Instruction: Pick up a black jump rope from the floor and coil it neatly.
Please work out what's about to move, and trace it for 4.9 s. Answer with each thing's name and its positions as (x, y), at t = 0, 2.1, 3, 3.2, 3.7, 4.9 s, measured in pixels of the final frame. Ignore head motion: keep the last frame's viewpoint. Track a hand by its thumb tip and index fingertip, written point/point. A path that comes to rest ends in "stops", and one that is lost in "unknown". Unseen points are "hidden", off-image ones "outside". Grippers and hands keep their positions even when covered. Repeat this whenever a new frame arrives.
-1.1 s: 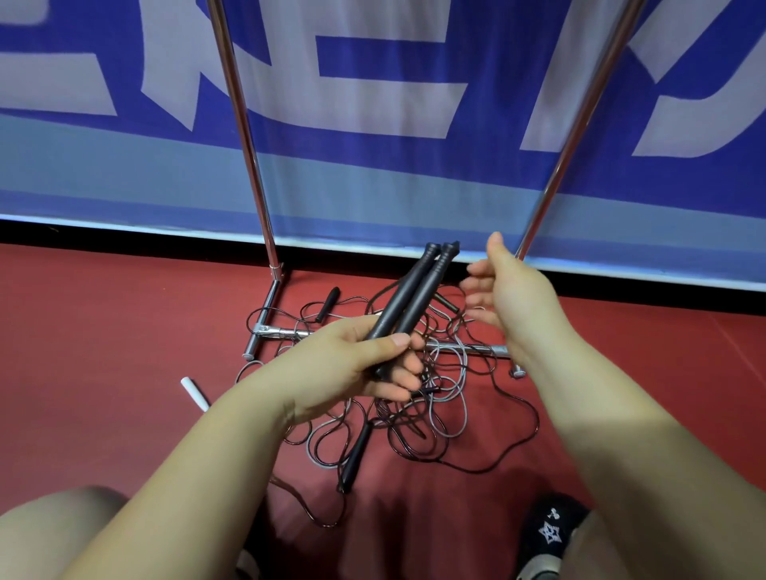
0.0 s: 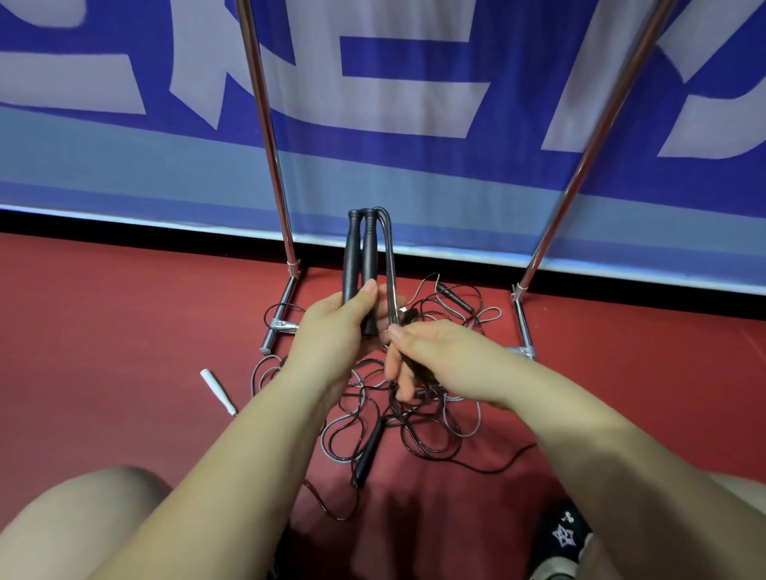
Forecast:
black jump rope: (363, 273) (440, 311) (450, 284) (444, 278) (435, 281) (412, 337)
left hand: (375, 279)/(391, 289) (426, 317)/(472, 348) (399, 272)/(415, 268) (388, 267)/(408, 244) (393, 246)/(395, 225) (393, 300)/(397, 327)
right hand: (381, 324)/(381, 376) (444, 247)/(421, 279) (472, 233)/(439, 251) (469, 230)/(435, 259) (452, 236)/(454, 279) (394, 329)/(398, 329)

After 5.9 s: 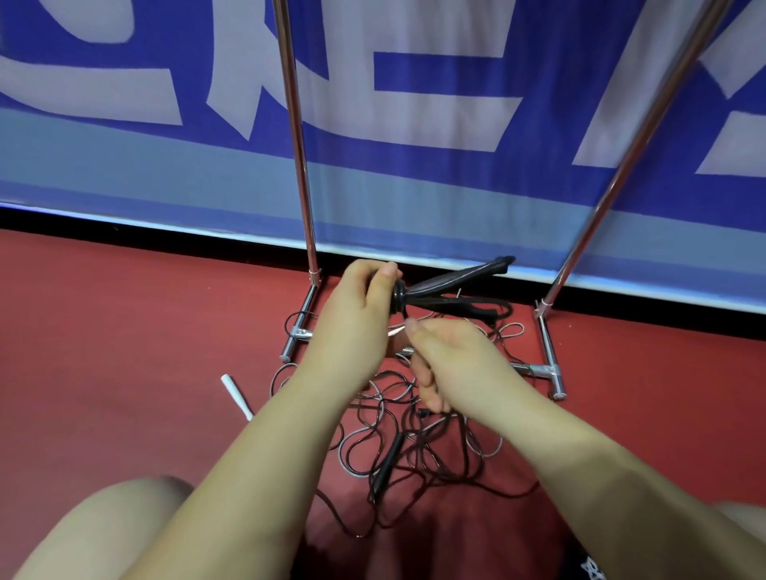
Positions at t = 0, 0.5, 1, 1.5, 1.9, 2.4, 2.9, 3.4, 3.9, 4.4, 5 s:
black jump rope: (433, 297) (428, 328) (446, 385) (465, 318) (415, 296) (432, 330) (464, 377) (465, 310) (410, 303) (444, 374) (460, 312)
left hand: (390, 263)/(403, 275) (414, 295)/(409, 303) (436, 336)/(457, 326) (408, 282)/(439, 288) (369, 265)/(385, 273) (410, 291)/(414, 298) (455, 325)/(464, 336) (419, 276)/(437, 276) (372, 262)/(386, 269) (431, 322)/(441, 337) (408, 277)/(432, 282)
right hand: (402, 319)/(416, 365) (424, 340)/(429, 344) (431, 374)/(447, 389) (441, 325)/(441, 341) (406, 328)/(384, 359) (446, 334)/(448, 331) (457, 362)/(472, 391) (438, 328)/(425, 332) (412, 352)/(416, 379) (448, 370)/(455, 372) (456, 320)/(452, 322)

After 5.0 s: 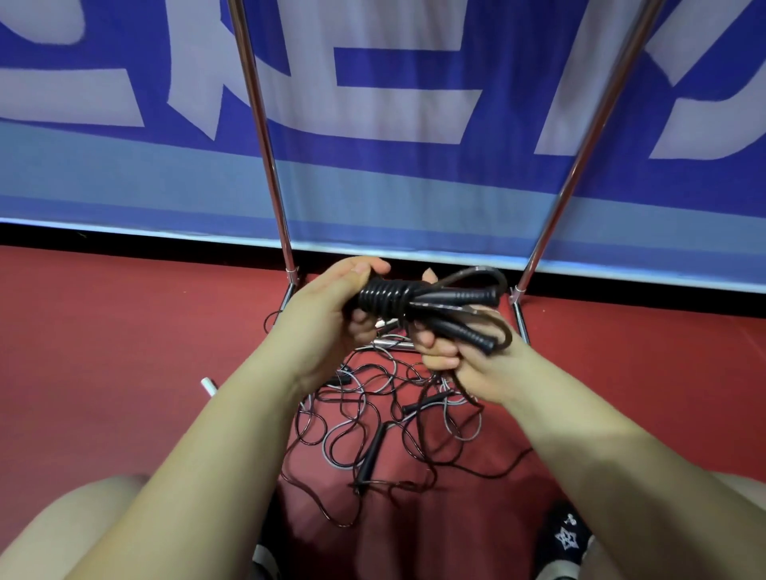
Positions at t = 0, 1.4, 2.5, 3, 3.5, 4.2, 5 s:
black jump rope: (416, 301) (427, 282) (400, 266) (374, 280) (436, 346) (409, 293) (429, 342)
left hand: (366, 270)/(387, 274) (412, 285)/(435, 274) (397, 281)/(396, 258) (369, 288)/(364, 273) (435, 357)/(439, 331) (404, 314)/(400, 278) (418, 351)/(429, 326)
right hand: (415, 309)/(409, 311) (436, 261)/(432, 301) (418, 292)/(412, 313) (429, 311)/(432, 316) (437, 306)/(453, 322) (425, 306)/(422, 311) (445, 316)/(450, 309)

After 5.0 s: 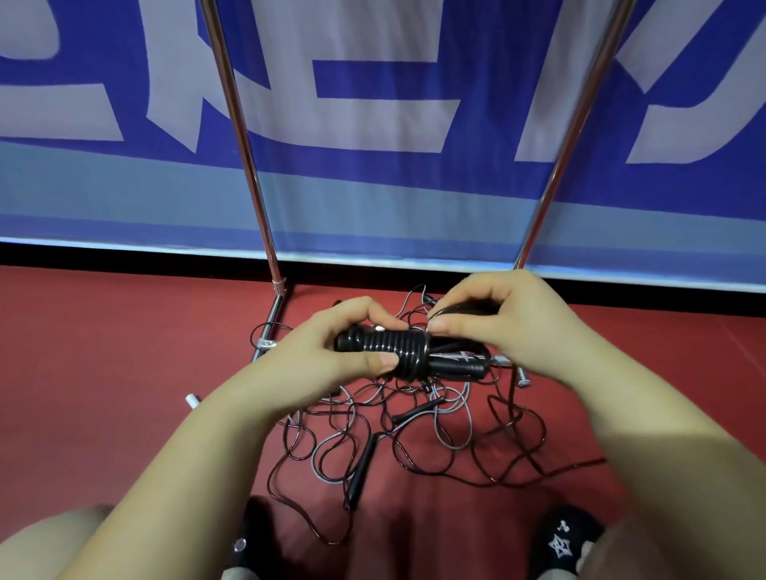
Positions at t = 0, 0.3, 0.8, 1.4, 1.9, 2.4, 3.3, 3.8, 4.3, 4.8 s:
black jump rope: (407, 354) (426, 345) (371, 291) (398, 349) (419, 343) (355, 260) (402, 327) (406, 296) (358, 289) (404, 357)
left hand: (396, 364)/(407, 338) (399, 363)/(414, 327) (358, 303)/(353, 275) (390, 357)/(393, 333) (395, 362)/(410, 325) (343, 279)/(337, 248) (392, 340)/(404, 307) (394, 328)/(390, 277) (350, 299)/(348, 269) (393, 363)/(409, 331)
right hand: (422, 327)/(427, 320) (453, 309)/(426, 312) (392, 328)/(392, 353) (414, 331)/(424, 332) (434, 297)/(431, 327) (390, 311)/(366, 314) (410, 308)/(427, 313) (423, 265)/(423, 281) (386, 354)/(378, 352) (419, 330)/(427, 322)

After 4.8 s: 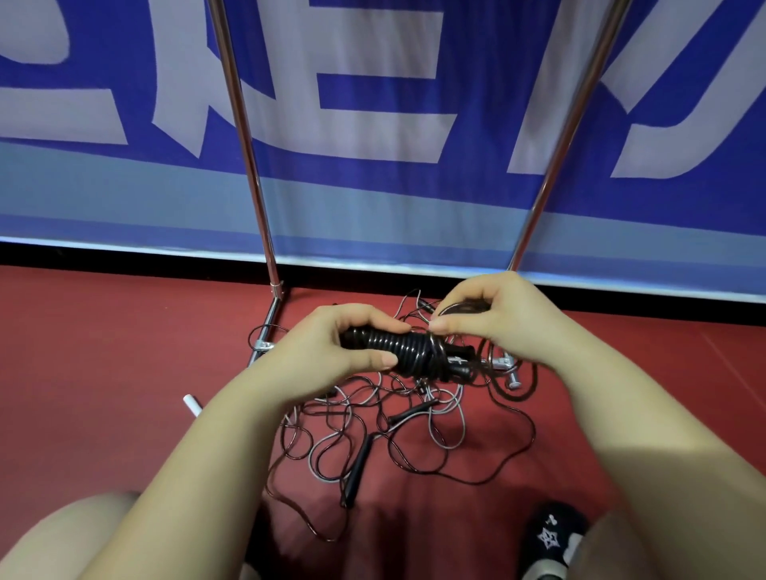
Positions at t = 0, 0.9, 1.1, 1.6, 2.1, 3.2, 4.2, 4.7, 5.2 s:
black jump rope: (407, 354) (388, 280) (392, 279) (377, 329) (328, 301) (350, 327) (346, 301) (345, 297) (391, 359)
left hand: (396, 359)/(412, 330) (376, 298)/(370, 270) (385, 299)/(382, 267) (405, 312)/(395, 265) (324, 256)/(338, 267) (365, 289)/(374, 285) (361, 285)/(352, 266) (355, 294)/(350, 268) (409, 381)/(399, 339)
right hand: (420, 329)/(428, 322) (419, 256)/(400, 280) (424, 255)/(403, 287) (399, 280)/(384, 299) (395, 320)/(388, 344) (379, 325)/(377, 284) (394, 319)/(376, 318) (384, 335)/(392, 340) (400, 309)/(408, 316)

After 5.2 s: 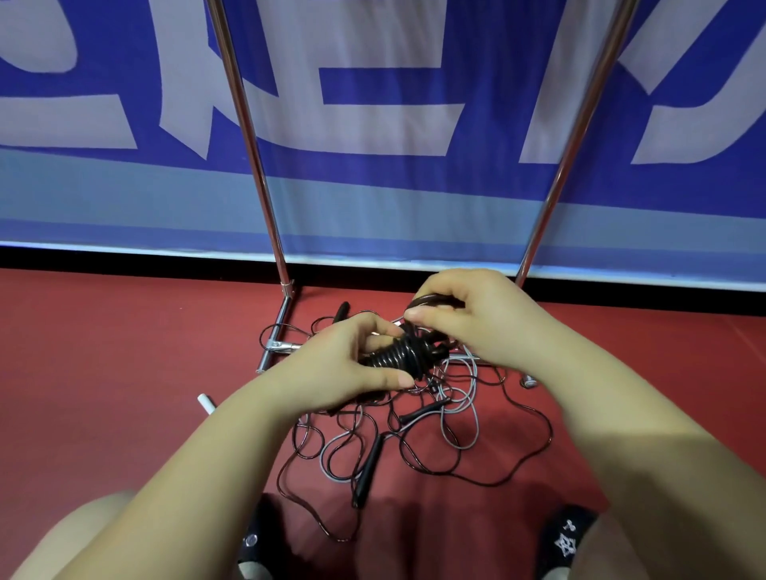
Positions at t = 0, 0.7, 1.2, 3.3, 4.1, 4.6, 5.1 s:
black jump rope: (393, 362) (364, 317) (357, 300) (369, 293) (378, 297) (354, 334) (354, 328)
left hand: (412, 385)/(403, 341) (379, 320)/(360, 273) (377, 306)/(364, 249) (378, 283)/(374, 242) (393, 288)/(376, 257) (338, 248)/(405, 330) (362, 264)/(397, 312)
right hand: (401, 311)/(410, 318) (391, 298)/(384, 313) (409, 309)/(410, 321) (421, 255)/(413, 267) (393, 261)/(396, 305) (362, 300)/(379, 341) (367, 277)/(391, 321)

